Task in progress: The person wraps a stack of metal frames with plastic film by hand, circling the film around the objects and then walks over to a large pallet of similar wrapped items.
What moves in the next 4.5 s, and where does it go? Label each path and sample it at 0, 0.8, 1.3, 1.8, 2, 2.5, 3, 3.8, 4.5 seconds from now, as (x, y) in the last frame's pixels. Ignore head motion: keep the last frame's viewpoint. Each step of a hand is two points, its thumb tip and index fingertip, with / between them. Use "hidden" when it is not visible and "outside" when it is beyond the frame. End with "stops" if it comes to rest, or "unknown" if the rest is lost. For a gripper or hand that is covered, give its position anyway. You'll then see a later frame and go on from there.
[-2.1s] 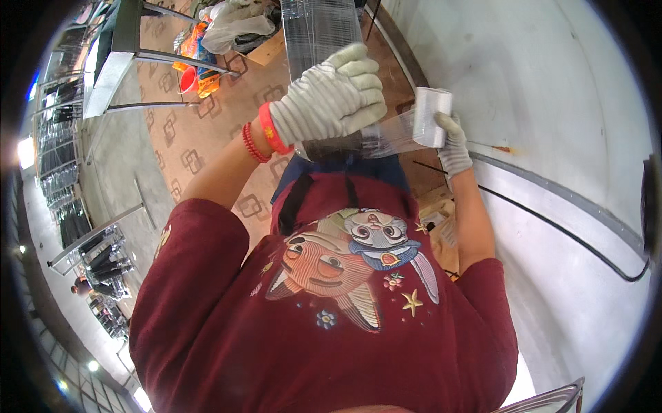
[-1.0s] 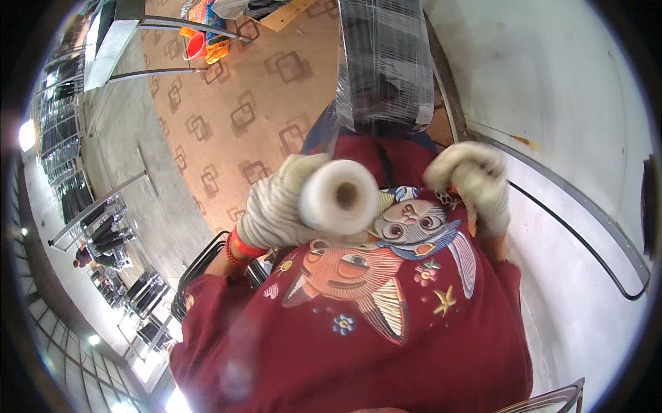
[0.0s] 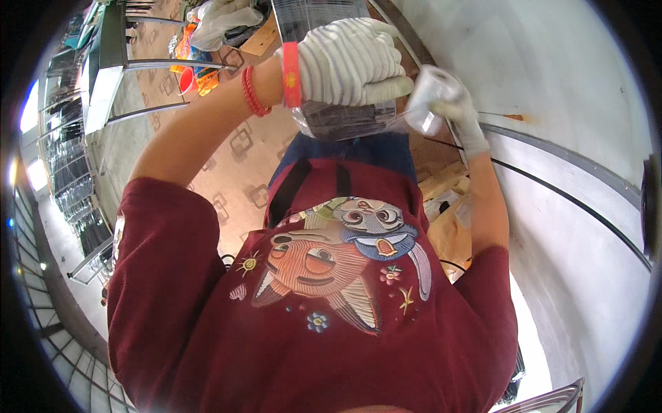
roll of clear stretch film: (431, 100) (367, 142) (322, 173) (388, 165) (412, 118) (347, 63) hidden hidden (232, 140)
film-wrapped bundle of black U-shaped metal frames: (329, 41) (299, 49) (326, 41) (326, 41) (313, 31) (304, 29) (273, 26) (270, 38) (232, 42)
left hand: (386, 89)/(391, 76) (289, 122)/(284, 100) (303, 149)/(320, 154) (302, 90)/(317, 98) (316, 64)/(325, 69) (329, 69)/(345, 75) (262, 84)/(284, 74) (253, 102)/(267, 87) (202, 152)/(221, 125)
right hand: (429, 108)/(431, 71) (334, 84)/(326, 67) (336, 209)/(340, 143) (369, 195)/(399, 145) (397, 147)/(424, 108) (356, 96)/(361, 46) (327, 92)/(325, 76) (327, 77)/(314, 95) (299, 113)/(297, 99)

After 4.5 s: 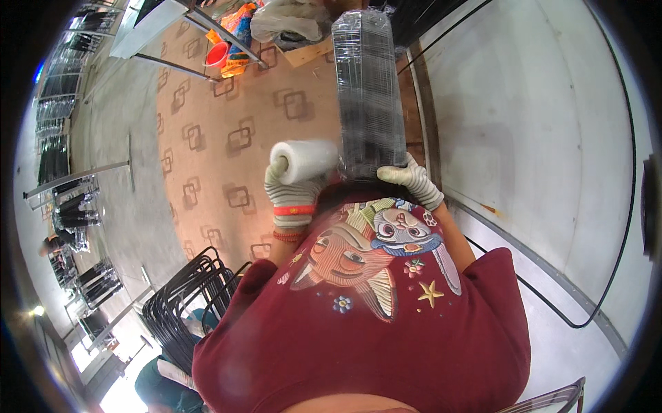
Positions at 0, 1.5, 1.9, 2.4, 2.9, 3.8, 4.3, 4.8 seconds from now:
roll of clear stretch film: (305, 161) (400, 79) (452, 91) (425, 94) (312, 104) (155, 75) (112, 154) (82, 213)
film-wrapped bundle of black U-shaped metal frames: (369, 98) (458, 98) (490, 122) (522, 121) (530, 123) hidden hidden hidden
left hand: (274, 157)/(298, 142) (370, 75)/(406, 65) (433, 81)/(463, 79) (408, 82)/(442, 87) (351, 134)/(347, 111) (144, 86)/(144, 61) (112, 168)/(103, 146) (84, 228)/(78, 211)
right hand: (382, 175)/(369, 155) (473, 117)/(462, 133) (509, 157)/(497, 139) (515, 149)/(540, 151) (486, 121)/(521, 117) (111, 15)/outside unknown

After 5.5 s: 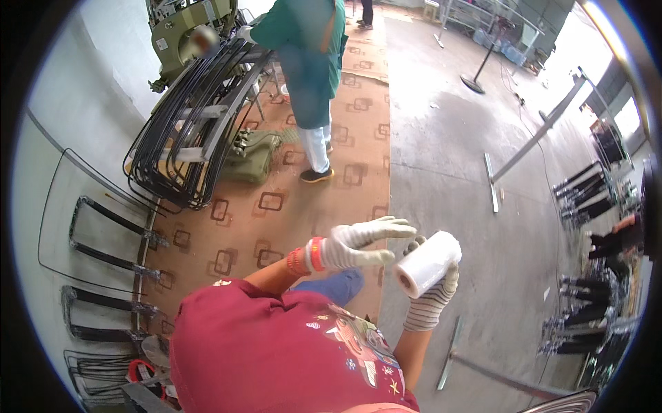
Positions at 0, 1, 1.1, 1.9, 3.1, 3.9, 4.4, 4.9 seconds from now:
roll of clear stretch film: (427, 264) (478, 85) (475, 82) (458, 31) (445, 7) (438, 1) (434, 3) (444, 6)
left hand: (388, 258)/(409, 229) (463, 77)/(461, 77) (461, 74)/(459, 75) (448, 28)/(447, 28) (436, 6)/(437, 8) (438, 2)/(433, 0) (432, 3)/(431, 2) (441, 4)/(441, 5)
right hand: (459, 266)/(436, 239) (483, 79)/(479, 77) (481, 76)/(477, 74) (461, 26)/(454, 25) (447, 4)/(442, 4) outside (435, 3)/(434, 2) (441, 3)/(448, 5)

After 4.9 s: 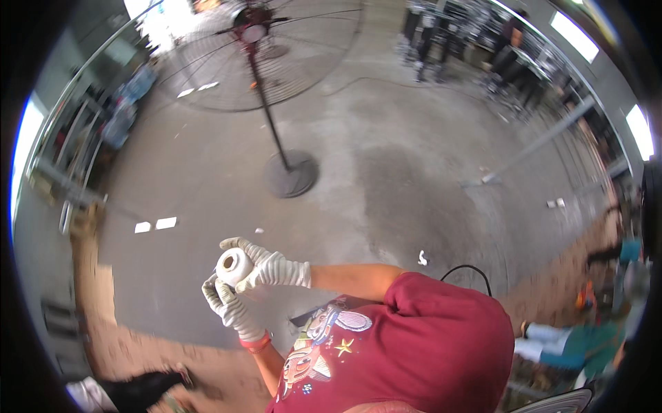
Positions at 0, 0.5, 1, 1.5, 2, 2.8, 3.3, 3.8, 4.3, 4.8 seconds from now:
roll of clear stretch film: (235, 267) (445, 186) (509, 174) (511, 124) (510, 100) (522, 97) (520, 98) (517, 95) (512, 89) (505, 84)
left hand: (218, 281)/(216, 276) (434, 194)/(436, 180) (461, 172)/(460, 169) (510, 125)/(505, 122) (505, 94)/(502, 96) (521, 90)/(520, 92) (516, 88)/(517, 92) (518, 85)/(515, 87) (512, 79)/(506, 81) (502, 73)/(498, 74)
right hand: (240, 291)/(223, 246) (449, 183)/(448, 160) (519, 166)/(507, 156) (509, 121)/(518, 120) (509, 99)/(513, 94) (529, 96)/(527, 98) (531, 99)/(523, 97) (527, 95)/(517, 88) (521, 93)/(509, 87) (513, 84)/(500, 79)

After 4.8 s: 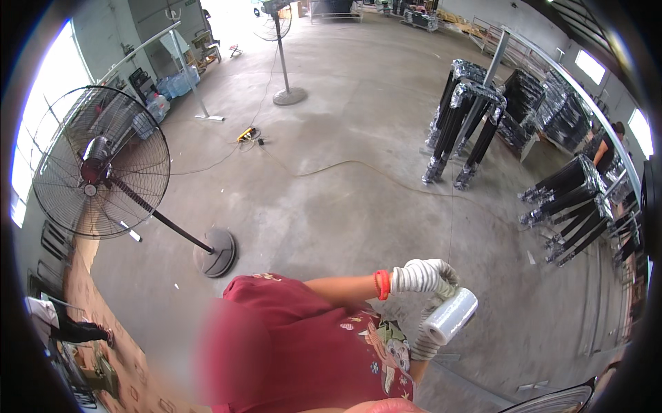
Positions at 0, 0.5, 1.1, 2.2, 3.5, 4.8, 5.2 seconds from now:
roll of clear stretch film: (450, 316) (452, 322) (453, 348) outside outside outside hidden
left hand: (454, 296)/(454, 287) (462, 295)/(465, 294) (491, 315)/(487, 324) (429, 398)/(412, 412) outside unknown
right hand: (471, 325)/(450, 298) (476, 336)/(460, 304) (474, 370)/(476, 335) outside outside unknown

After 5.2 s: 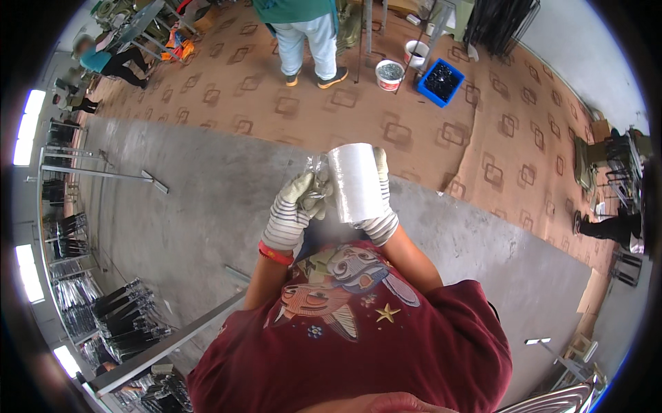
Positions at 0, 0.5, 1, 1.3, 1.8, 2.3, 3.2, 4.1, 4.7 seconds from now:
roll of clear stretch film: (355, 183) (235, 120) (175, 106) (150, 94) (138, 99) (124, 109) (105, 116) (124, 94) (122, 91)
left hand: (303, 171)/(322, 179) (190, 125)/(198, 123) (160, 119)/(163, 120) (134, 108)/(137, 110) (122, 113)/(125, 112) (106, 122)/(109, 122) (89, 126)/(91, 125) (101, 91)/(103, 91) (106, 94)/(108, 90)
right hand: (381, 150)/(337, 156) (252, 91)/(221, 103) (179, 79)/(173, 99) (153, 73)/(147, 91) (133, 92)/(134, 106) (126, 96)/(118, 111) (104, 106)/(102, 120) (125, 82)/(125, 87) (121, 80)/(125, 84)

